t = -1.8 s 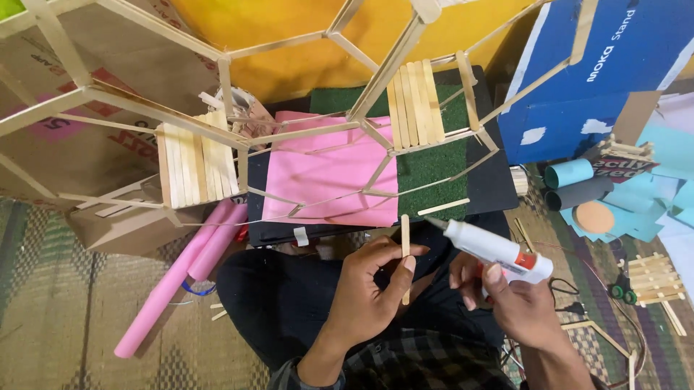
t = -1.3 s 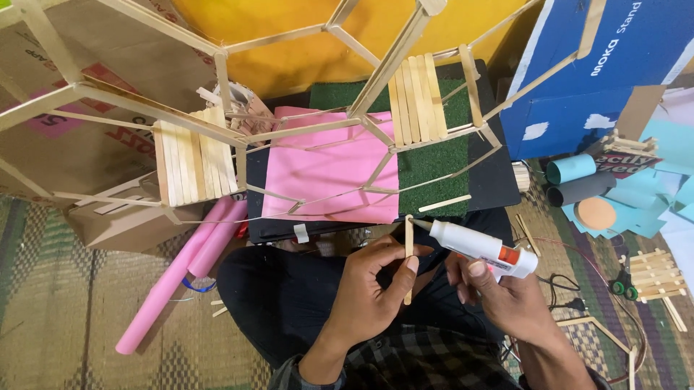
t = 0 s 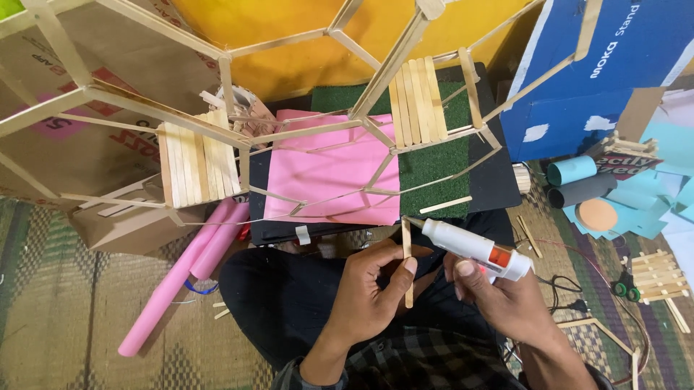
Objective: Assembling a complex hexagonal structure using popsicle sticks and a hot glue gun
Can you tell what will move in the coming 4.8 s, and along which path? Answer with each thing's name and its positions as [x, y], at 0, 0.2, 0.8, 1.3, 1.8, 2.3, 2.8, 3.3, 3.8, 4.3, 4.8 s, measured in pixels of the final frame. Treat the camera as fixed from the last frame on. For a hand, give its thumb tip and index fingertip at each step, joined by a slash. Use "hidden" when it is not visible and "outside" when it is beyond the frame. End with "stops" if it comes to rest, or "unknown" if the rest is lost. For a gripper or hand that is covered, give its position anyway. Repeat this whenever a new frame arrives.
white hot glue gun: [477, 250] [474, 253] [495, 265] [466, 281] [462, 279] [463, 279] [461, 278] stops
wooden popsicle stick: [408, 262] [407, 262] [380, 230] [369, 207] stops
left hand: [416, 266]/[426, 256] [415, 265]/[424, 256] [388, 240]/[399, 218] [377, 212]/[389, 192] stops
right hand: [459, 263]/[447, 257] [459, 266]/[446, 261] [479, 283]/[464, 281] [445, 300]/[449, 305] [441, 297]/[441, 298] [443, 295]/[442, 298] [442, 294]/[444, 299] [438, 295]/[438, 297] [442, 292]/[437, 292] [444, 294]/[437, 285] [443, 290]/[436, 284]

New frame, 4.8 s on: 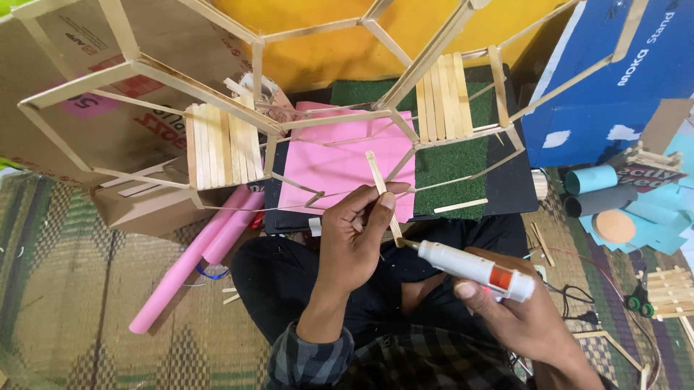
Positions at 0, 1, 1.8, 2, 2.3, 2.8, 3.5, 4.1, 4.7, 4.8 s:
white hot glue gun: [476, 271] [541, 256] [515, 244] [509, 247] [518, 248] [487, 277] [477, 278] [520, 282] [641, 285] [639, 280]
wooden popsicle stick: [385, 199] [414, 229] [420, 239] [419, 239] [412, 236] [377, 196] [378, 198] [370, 196] [397, 226] [402, 226]
left hand: [392, 201]/[407, 186] [418, 239]/[426, 239] [430, 249]/[444, 237] [431, 248]/[440, 237] [420, 248]/[427, 243] [387, 201]/[401, 183] [387, 205]/[400, 184] [378, 198]/[393, 178] [407, 244]/[400, 228] [410, 242]/[407, 230]
right hand: [457, 286]/[449, 280] [538, 273]/[490, 253] [502, 266]/[478, 260] [489, 272]/[473, 263] [494, 266]/[479, 264] [466, 297]/[467, 302] [451, 295]/[465, 295] [511, 283]/[497, 247] [653, 290]/[621, 291] [653, 285]/[628, 294]

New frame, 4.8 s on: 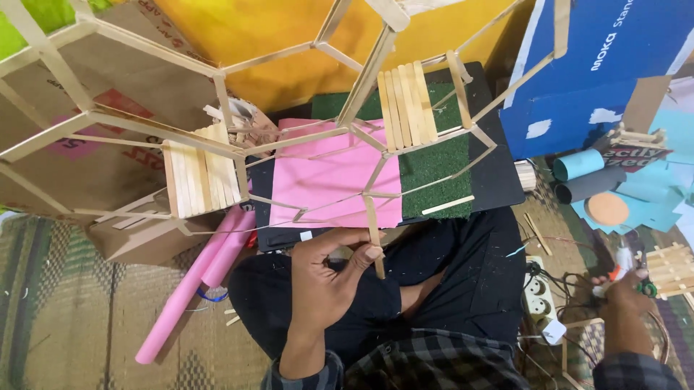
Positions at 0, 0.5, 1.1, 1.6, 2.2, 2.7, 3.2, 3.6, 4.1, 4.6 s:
white hot glue gun: [619, 265] [592, 269] [592, 269] [592, 269] hidden hidden hidden hidden hidden hidden
wooden popsicle stick: [374, 236] [407, 236] [431, 173] [451, 173] [549, 125] [486, 112] [478, 90] [450, 76] [486, 82] [428, 79]
left hand: [383, 251]/[380, 239] [412, 254]/[406, 242] [437, 195]/[434, 203] [460, 176]/[429, 199] [354, 204]/[342, 184] [341, 164]/[328, 145] [388, 72]/[355, 17] [411, 52]/[401, 37] [405, 60]/[400, 48] [411, 60]/[403, 46]
right hand: [651, 266]/[628, 277] [598, 238]/[608, 259] [443, 227]/[461, 207] [459, 193]/[469, 184] [549, 146]/[546, 143] [490, 131]/[491, 130] [484, 106]/[482, 105] [446, 88]/[450, 101] [486, 100]/[489, 113] [449, 82]/[455, 101]

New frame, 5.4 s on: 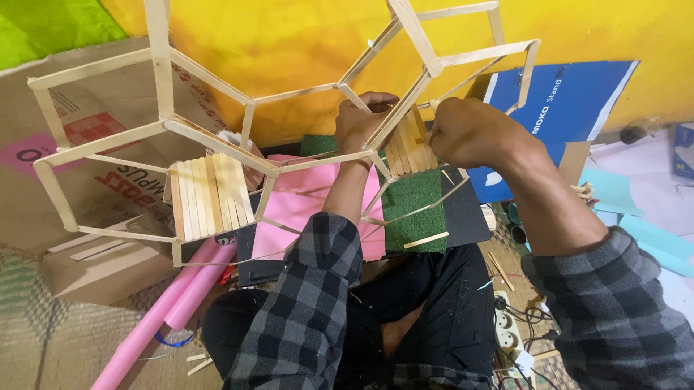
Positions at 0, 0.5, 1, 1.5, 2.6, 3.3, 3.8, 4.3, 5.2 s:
left hand: [408, 106]/[396, 103] [407, 108]/[395, 103] [407, 113]/[397, 103] [409, 112]/[394, 104] [407, 107]/[396, 100] [350, 155]/[334, 128] [369, 339]/[372, 312] [152, 205]/[151, 196] [210, 162]/[211, 156]
right hand: [444, 138]/[449, 156] [439, 138]/[448, 153] [450, 162]/[441, 147] [448, 163]/[437, 149] [451, 160]/[437, 160] [575, 253]/[587, 241] [436, 247]/[449, 232] [473, 247]/[468, 244] [500, 263]/[505, 256]

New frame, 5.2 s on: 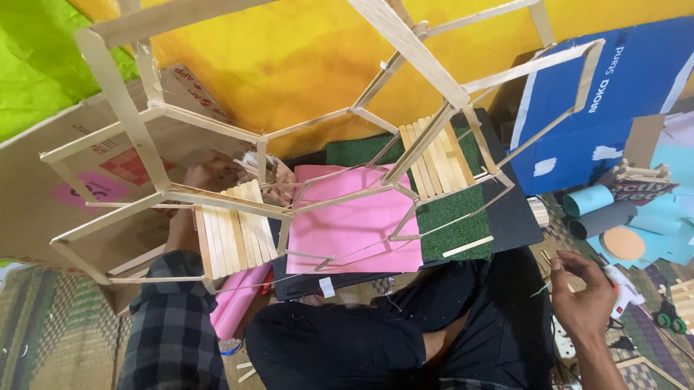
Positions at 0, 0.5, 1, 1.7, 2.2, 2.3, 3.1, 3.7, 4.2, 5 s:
white hot glue gun: [623, 292] [623, 292] [622, 291] outside [597, 327] [582, 324] [536, 310] [530, 308] stops
pair of popsicle sticks: hidden hidden outside [495, 353] [469, 304] [467, 308] [468, 321] stops
wooden popsicle stick: hidden hidden hidden [510, 352] [499, 341] stops
left hand: [238, 175]/[239, 170] [110, 200]/[107, 188] [243, 376]/[247, 361] [499, 337]/[499, 305] [461, 276]/[447, 259] [459, 279]/[443, 262] [471, 299]/[447, 268] [471, 301]/[434, 262] [469, 299]/[427, 257] [467, 298]/[424, 261]
right hand: [557, 266]/[561, 258] [619, 275]/[629, 273] [613, 295]/[620, 318] [677, 295]/[670, 284] [558, 329]/[541, 321] [542, 330]/[527, 317] [510, 324]/[505, 322] [506, 323]/[501, 314] [507, 323]/[505, 321] [502, 323]/[497, 309]

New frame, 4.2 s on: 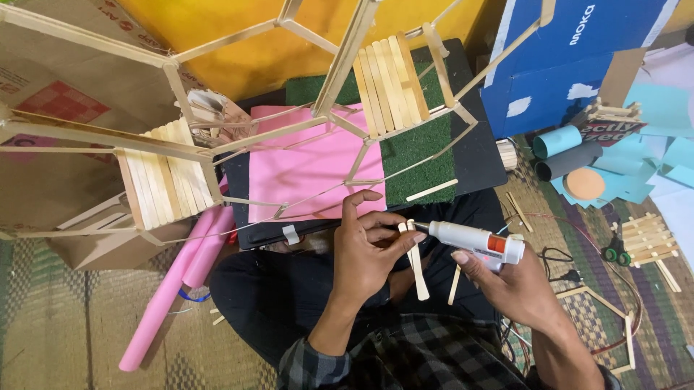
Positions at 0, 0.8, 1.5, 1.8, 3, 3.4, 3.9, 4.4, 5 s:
white hot glue gun: [476, 243] [471, 243] [467, 241] [483, 237] [465, 281] [464, 282] [463, 281] [458, 281] [594, 213]
pair of popsicle sticks: [415, 260] [414, 263] [414, 266] [411, 261] [382, 235] [382, 234] [381, 235] [381, 234] [382, 245]
left hand: [419, 238]/[379, 197] [417, 238]/[375, 201] [417, 239]/[377, 204] [414, 236]/[373, 203] [374, 208]/[330, 187] [374, 208]/[330, 186] [374, 209]/[330, 187] [372, 209]/[328, 188] [375, 218]/[331, 197]
right hand: [459, 262]/[458, 261] [454, 262]/[451, 249] [452, 258]/[449, 244] [466, 256]/[462, 247] [451, 301]/[451, 292] [449, 302]/[451, 296] [449, 302]/[450, 294] [443, 303]/[448, 300] [614, 203]/[592, 220]

